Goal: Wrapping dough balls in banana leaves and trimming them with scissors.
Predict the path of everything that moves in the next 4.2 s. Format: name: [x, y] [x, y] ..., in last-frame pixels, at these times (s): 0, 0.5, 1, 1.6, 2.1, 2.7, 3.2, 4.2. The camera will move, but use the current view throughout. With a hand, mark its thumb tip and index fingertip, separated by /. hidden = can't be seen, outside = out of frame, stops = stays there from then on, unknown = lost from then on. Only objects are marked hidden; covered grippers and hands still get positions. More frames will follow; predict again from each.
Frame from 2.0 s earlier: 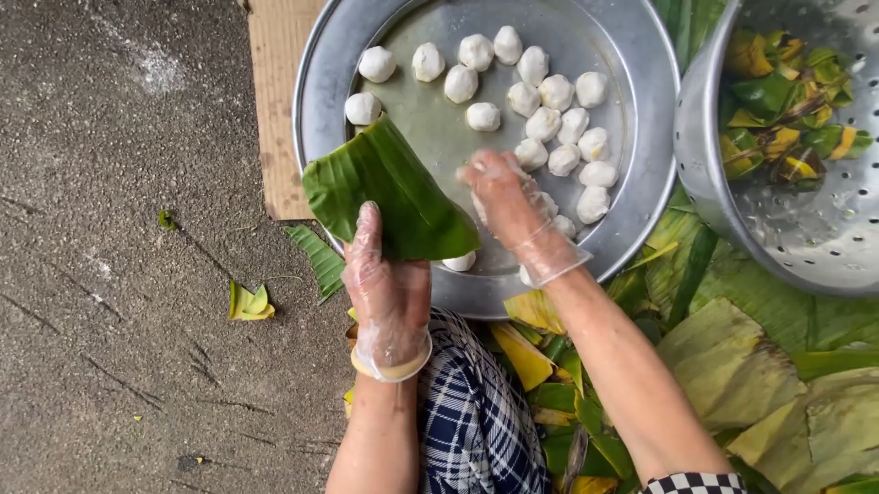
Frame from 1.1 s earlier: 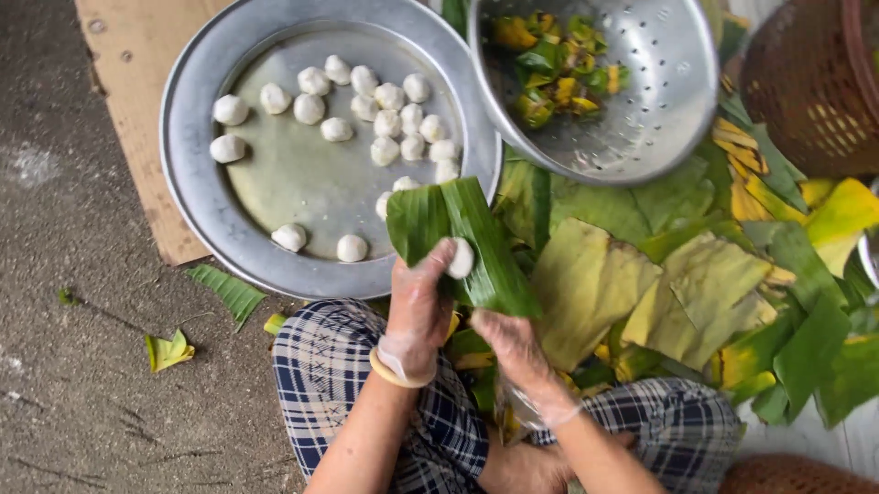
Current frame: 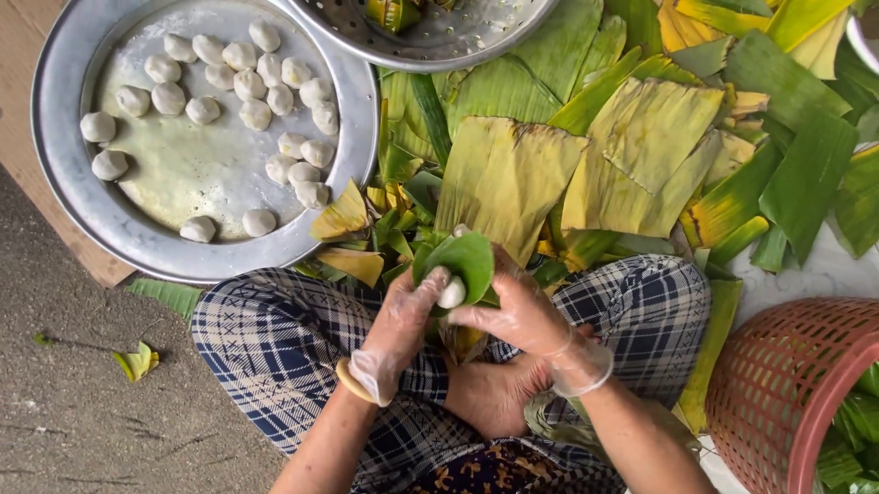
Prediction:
white dough ball: [450, 291] [456, 277] [462, 276] hidden hidden hidden hidden hidden
left hand: [444, 268]/[457, 267] [446, 268]/[447, 248] [471, 293]/[458, 247] [465, 287]/[469, 260] [483, 296]/[455, 222] [476, 280]/[466, 234] [494, 296]/[475, 237] [451, 309]/[451, 241]
right hand: [448, 316]/[447, 249] [470, 297]/[459, 255] [469, 262]/[465, 248] [461, 279]/[457, 257] [476, 273]/[468, 252] [475, 278]/[470, 257] [475, 274]/[473, 256] [461, 309]/[460, 280]

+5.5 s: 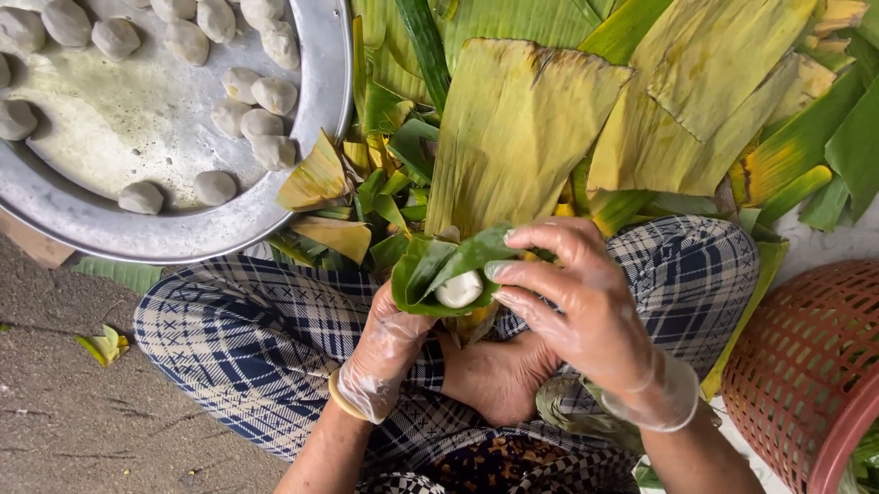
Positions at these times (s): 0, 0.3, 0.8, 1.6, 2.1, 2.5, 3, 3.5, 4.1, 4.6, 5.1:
glossy green banana leaf piece: [448, 272] [441, 276] [465, 272] [437, 282] [440, 286] [447, 298] [455, 296] [491, 162] hidden hidden hidden
large yellow banana leaf piece with brown edge: [519, 130] [519, 130] [519, 130] [519, 130] [519, 130] [519, 130] [519, 130] [517, 133] [476, 147] [428, 146] [368, 188]
left hand: [445, 309]/[450, 269] [448, 316]/[456, 269] [429, 318]/[482, 287] [457, 309]/[462, 285] [433, 280]/[436, 242] [450, 288]/[456, 236] [448, 283]/[437, 199] [439, 161]/[438, 150] [478, 195]/[459, 160] [434, 197]/[425, 170] [407, 225]/[383, 197]
right hand: [495, 296]/[500, 282] [456, 291]/[458, 282] [490, 308]/[475, 240] [456, 311]/[433, 273] [439, 328]/[438, 294] [454, 322]/[454, 274] [448, 308]/[463, 285] [492, 164]/[499, 170] [479, 191]/[483, 162] [464, 224]/[456, 165] [425, 246]/[427, 244]

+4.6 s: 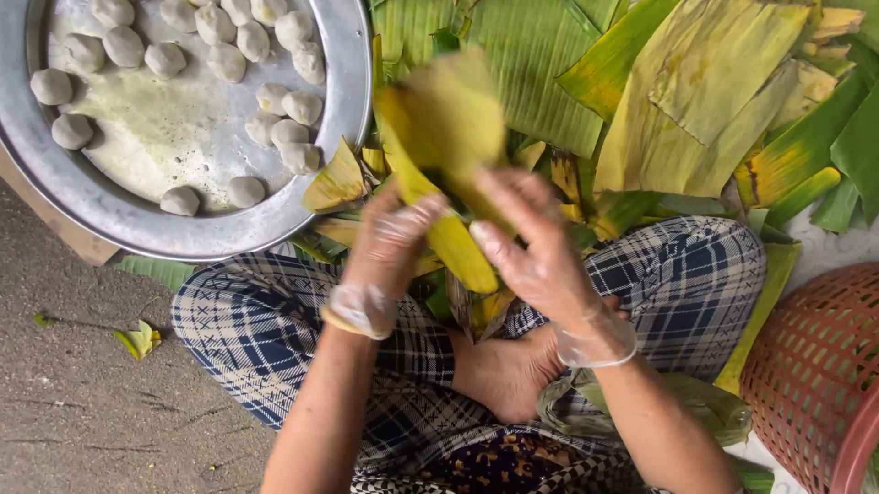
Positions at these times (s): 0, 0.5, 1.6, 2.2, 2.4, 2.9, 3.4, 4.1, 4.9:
large yellow banana leaf piece with brown edge: [446, 151] [389, 190] [377, 175] [401, 189] [410, 177] [365, 189] [370, 202] [369, 202] [365, 221]
tan dried banana leaf piece: hidden hidden hidden hidden hidden outside outside [753, 42] outside
left hand: [451, 194]/[443, 172] [426, 221]/[404, 197] [395, 196]/[376, 180] [430, 217]/[408, 190] [413, 213]/[415, 188] [370, 221]/[373, 208] [375, 228]/[375, 211] [378, 229]/[378, 216] [374, 255]/[368, 247]
right hand: [478, 223]/[472, 167] [440, 244]/[443, 243] [486, 221]/[477, 220] [452, 252]/[457, 220] [476, 203]/[490, 208] outside unknown

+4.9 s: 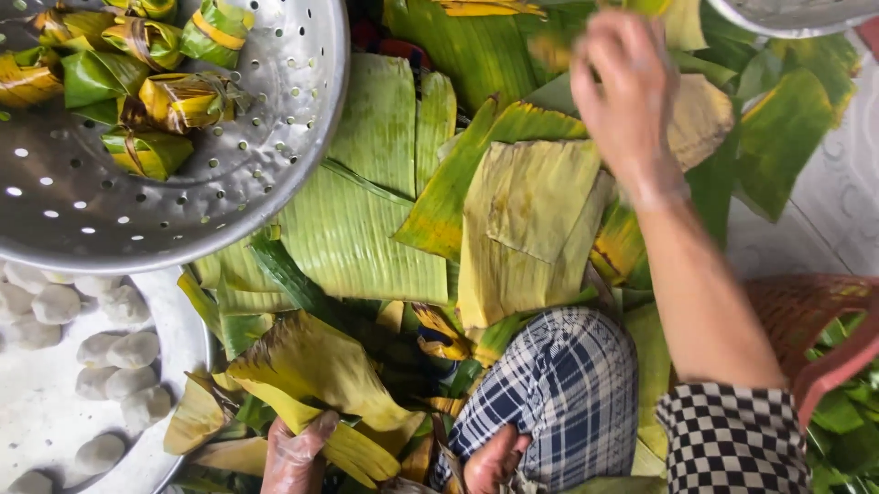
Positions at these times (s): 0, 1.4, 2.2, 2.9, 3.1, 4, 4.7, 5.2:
large yellow banana leaf piece with brown edge: [319, 388] [357, 365] [359, 363] [343, 376] [357, 379] [355, 418] [336, 421] [303, 395]
small yellow-green banana leaf strip: hidden [487, 200] [458, 223] [366, 340] [361, 344] [317, 392] hidden hidden
left hand: [334, 423]/[326, 415] [368, 386]/[357, 369] [379, 380]/[366, 366] [365, 374]/[350, 359] [367, 380]/[355, 361] [347, 417]/[357, 400] [334, 426]/[344, 367] [304, 378]/[311, 364]
right hand: [577, 71]/[579, 63] [483, 264]/[497, 250] [462, 296]/[459, 285] [400, 384]/[401, 348] [414, 391]/[426, 332] [441, 422]/[395, 396] [414, 448]/[402, 415] [421, 425]/[410, 408]

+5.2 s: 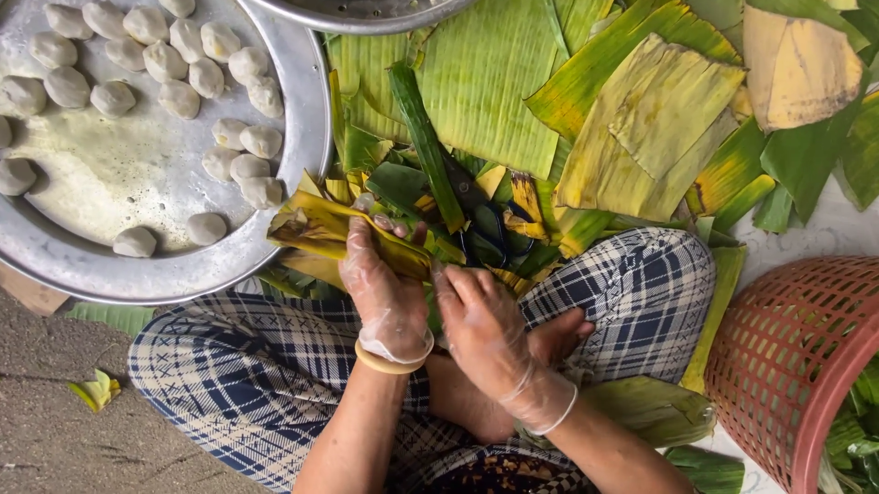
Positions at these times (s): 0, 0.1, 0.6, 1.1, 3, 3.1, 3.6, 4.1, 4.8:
large yellow banana leaf piece with brown edge: [350, 236] [358, 237] [391, 257] [387, 263] [349, 307] [409, 337] [450, 382] [433, 366] [419, 282]
dark-handled scissors: [483, 222] [483, 222] [483, 222] [483, 222] [483, 222] [484, 212] [515, 352] [503, 348] [517, 315]
left hand: [359, 214]/[364, 209] [369, 213]/[379, 207] [436, 262]/[419, 225] [420, 270]/[410, 231] [360, 300]/[382, 278] [413, 330]/[426, 280] [422, 353]/[428, 332] [435, 362]/[431, 342] [418, 336]/[403, 327]
right hand: [448, 296]/[443, 277] [446, 292]/[445, 275] [456, 284]/[449, 273] [474, 278]/[467, 275] [488, 252]/[497, 215] [494, 251]/[504, 211] [517, 400]/[519, 315] [511, 378]/[507, 328] [520, 372]/[518, 303]

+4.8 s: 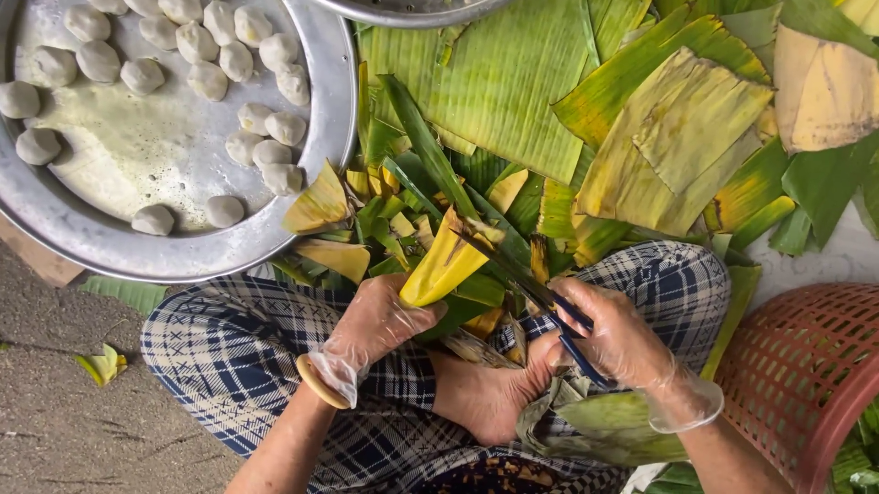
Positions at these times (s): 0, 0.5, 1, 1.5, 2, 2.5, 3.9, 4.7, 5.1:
large yellow banana leaf piece with brown edge: [444, 263] [446, 262] [447, 266] [441, 297] [447, 294] [453, 261] [633, 251] [588, 274] [543, 255]
dark-handled scissors: [543, 301] [544, 303] [532, 214] stops
left hand: [439, 316]/[424, 307] [441, 314]/[432, 289] [454, 303]/[435, 285] [457, 311]/[462, 299] [447, 281]/[450, 236] [429, 225]/[437, 196] [457, 275]/[465, 256] [618, 390]/[654, 332] unknown
right hand: [539, 359]/[540, 292] [540, 363]/[541, 305] [518, 260]/[522, 227] [469, 290]/[462, 276] [476, 267]/[463, 251] [457, 298]/[463, 229] [650, 280]/[641, 233] [614, 287]/[605, 254] [570, 270]/[559, 234]

